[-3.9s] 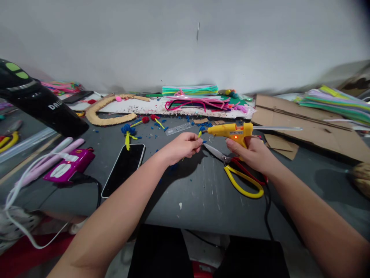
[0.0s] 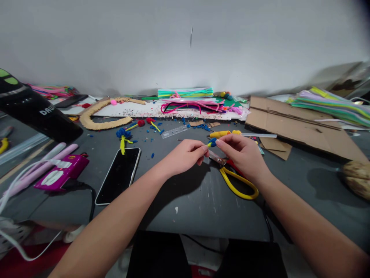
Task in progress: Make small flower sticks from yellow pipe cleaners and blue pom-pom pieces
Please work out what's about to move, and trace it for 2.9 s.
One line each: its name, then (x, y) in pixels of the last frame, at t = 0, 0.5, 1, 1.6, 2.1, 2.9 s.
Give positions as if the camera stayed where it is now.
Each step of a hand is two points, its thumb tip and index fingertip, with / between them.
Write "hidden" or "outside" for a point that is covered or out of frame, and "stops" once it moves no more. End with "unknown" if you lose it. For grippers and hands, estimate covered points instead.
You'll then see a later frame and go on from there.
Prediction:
right hand: (216, 143)/(217, 145) (217, 143)/(217, 146) (216, 147)/(217, 152) (216, 147)/(218, 153) (216, 145)/(216, 150) (214, 146)/(215, 151)

